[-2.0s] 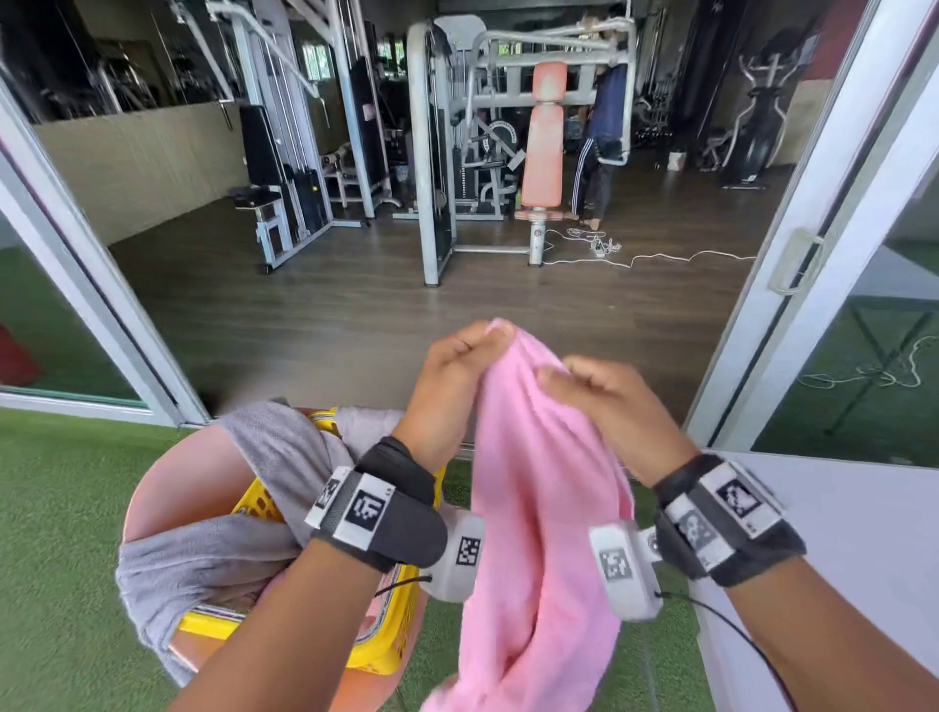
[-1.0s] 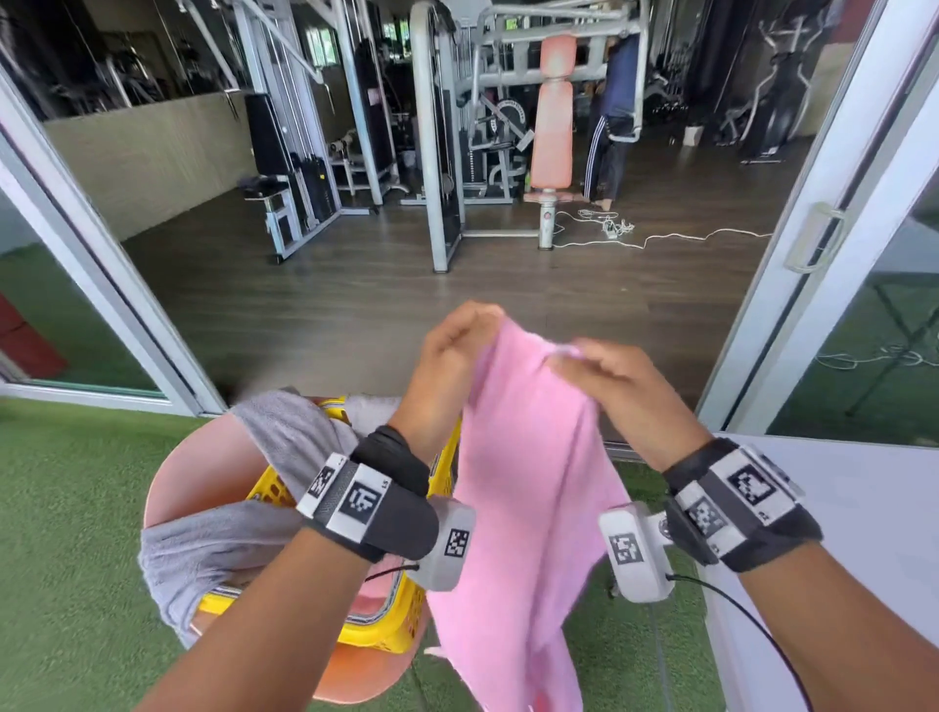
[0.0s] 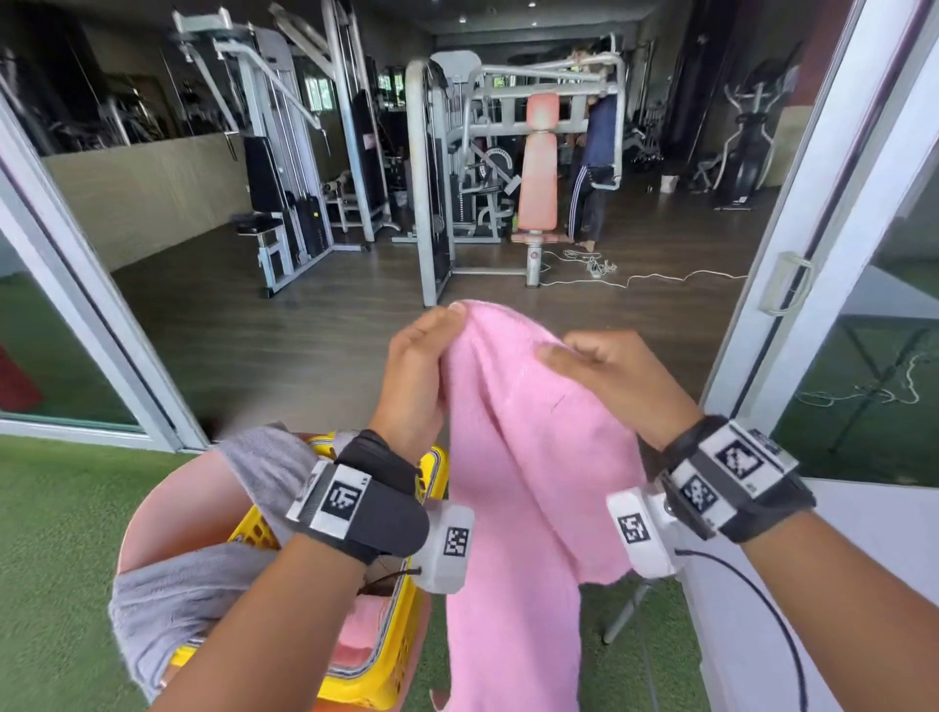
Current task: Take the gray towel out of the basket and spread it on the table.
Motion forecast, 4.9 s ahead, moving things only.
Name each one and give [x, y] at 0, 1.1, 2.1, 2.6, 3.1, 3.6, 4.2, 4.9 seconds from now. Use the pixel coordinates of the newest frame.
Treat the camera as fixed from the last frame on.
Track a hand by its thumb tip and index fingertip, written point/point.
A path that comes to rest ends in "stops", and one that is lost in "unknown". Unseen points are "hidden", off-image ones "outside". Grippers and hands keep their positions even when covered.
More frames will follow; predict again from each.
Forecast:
large pink towel: [525, 506] [537, 537] [544, 563] [528, 546] [501, 551] [504, 545] [499, 534] [530, 556]
left hand: [472, 314]/[480, 339] [499, 376]/[514, 397] [537, 380]/[539, 417] [488, 340]/[482, 385] [487, 332]/[512, 367] [450, 314]/[459, 358] [458, 319]/[446, 354] [530, 386]/[508, 414]
right hand: [536, 348]/[579, 376] [562, 358]/[555, 347] [547, 349]/[537, 338] [533, 344]/[532, 372] [518, 360]/[512, 366] [502, 385]/[516, 415] [522, 416]/[541, 444] [517, 364]/[516, 368]

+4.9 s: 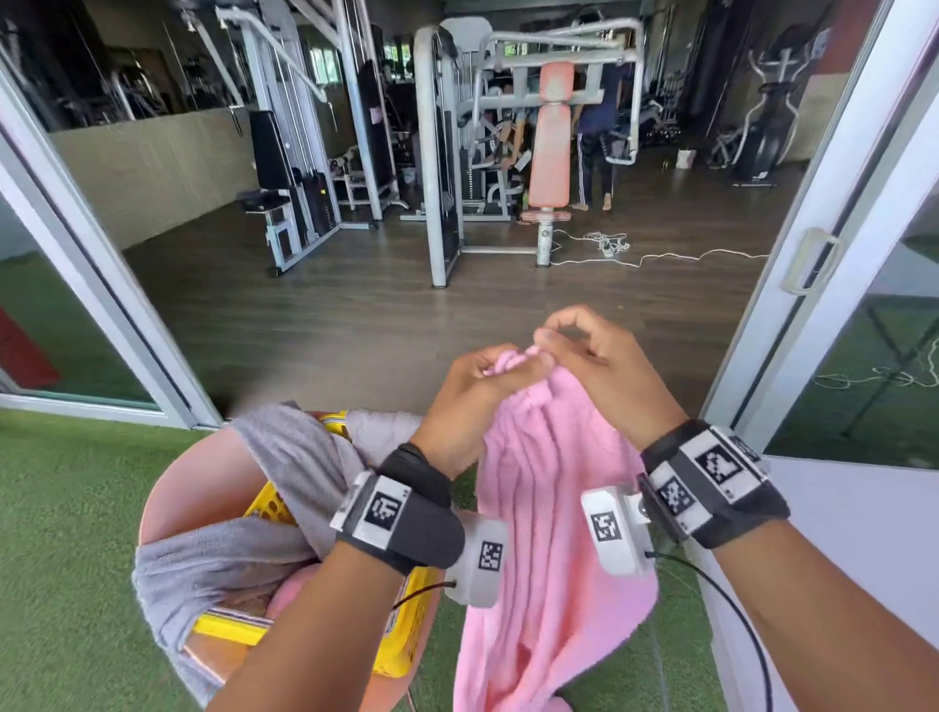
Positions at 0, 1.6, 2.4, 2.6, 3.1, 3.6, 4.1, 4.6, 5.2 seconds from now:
large pink towel: [550, 536] [673, 569] [812, 604] [835, 602] outside outside outside outside outside
left hand: [552, 364]/[528, 393] [666, 622]/[683, 660] outside/[879, 678] outside outside outside outside outside outside
right hand: [538, 341]/[537, 346] [705, 439]/[692, 449] [820, 565]/[803, 526] [883, 565]/[863, 530] outside outside outside outside outside

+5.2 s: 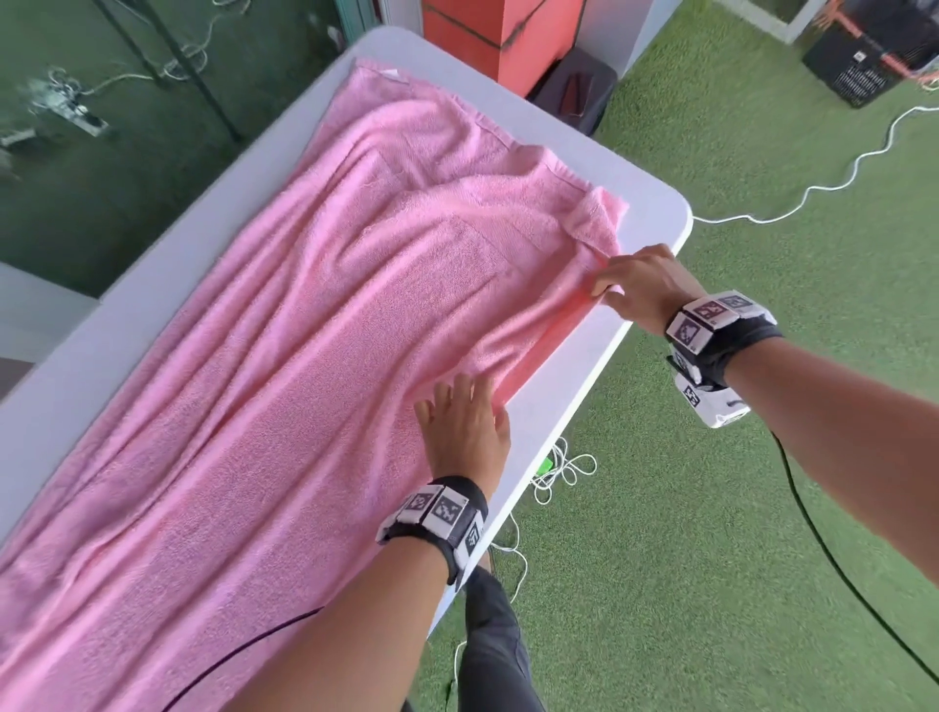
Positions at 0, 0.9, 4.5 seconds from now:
large pink towel: [293, 426] [297, 501] outside
left hand: [499, 412]/[487, 397] [423, 635]/[429, 615] unknown
right hand: [600, 293]/[592, 290] [520, 533]/[502, 516] unknown

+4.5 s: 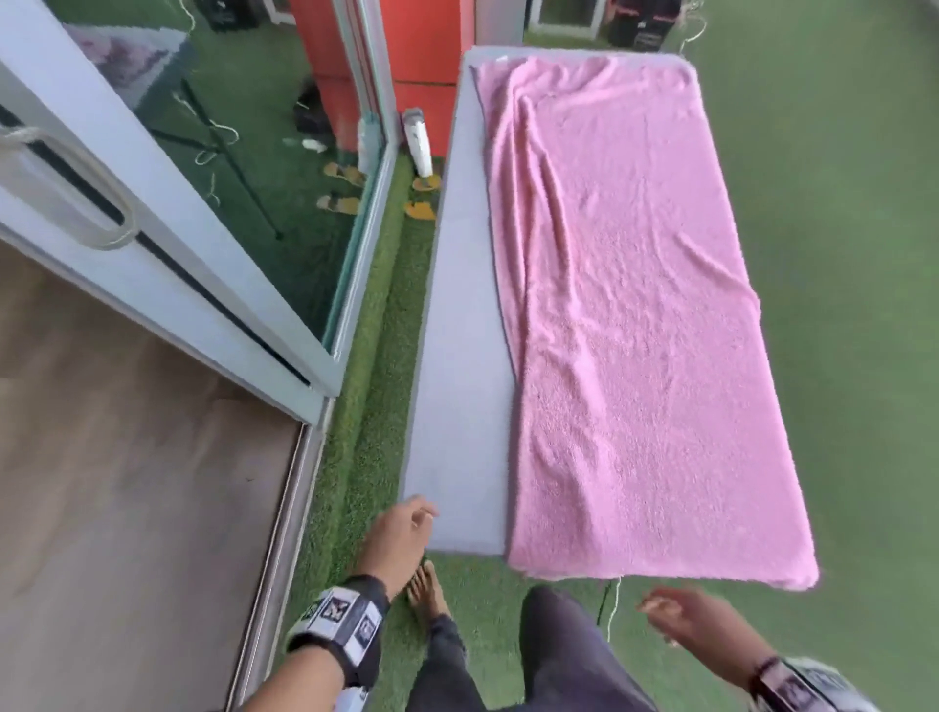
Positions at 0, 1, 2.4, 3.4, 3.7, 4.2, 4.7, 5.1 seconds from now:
large pink towel: [638, 301] [607, 271] [584, 277] [578, 258] [571, 246] [570, 283] stops

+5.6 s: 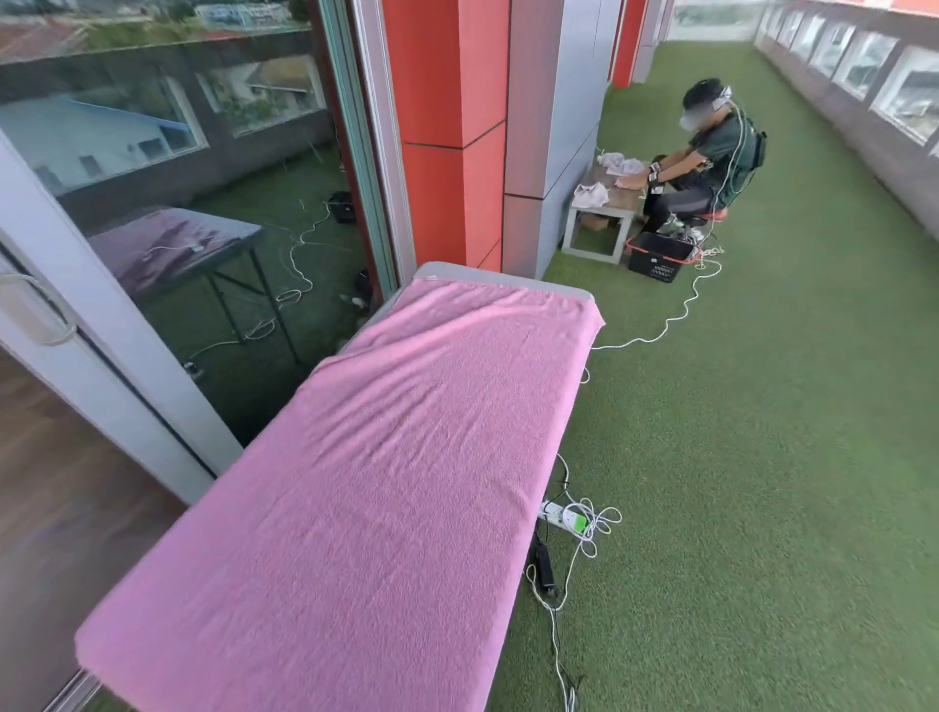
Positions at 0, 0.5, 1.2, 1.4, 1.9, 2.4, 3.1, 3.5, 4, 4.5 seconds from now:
large pink towel: [389, 470] [389, 470] [389, 470] [389, 470] [389, 470] [389, 470] [389, 470] [422, 398] [459, 319] [457, 316]

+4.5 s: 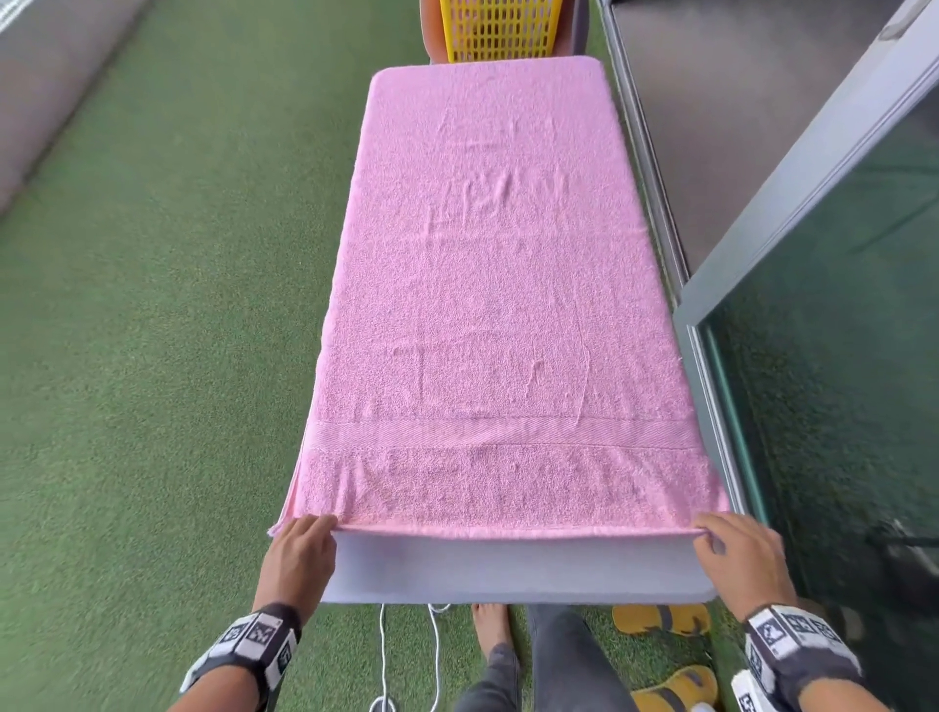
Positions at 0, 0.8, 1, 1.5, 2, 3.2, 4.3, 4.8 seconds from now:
left hand: [325, 550]/[337, 541] [332, 555]/[342, 538] [333, 526]/[335, 538] [342, 538]/[350, 522] [329, 523]/[336, 508] [341, 513]/[351, 511] [355, 510]/[359, 483] [342, 484]/[346, 470]
right hand: [706, 551]/[694, 537] [699, 556]/[685, 537] [697, 537]/[688, 543] [693, 550]/[678, 522] [693, 526]/[682, 512] [685, 515]/[665, 498] [663, 513]/[649, 489] [671, 487]/[660, 472]

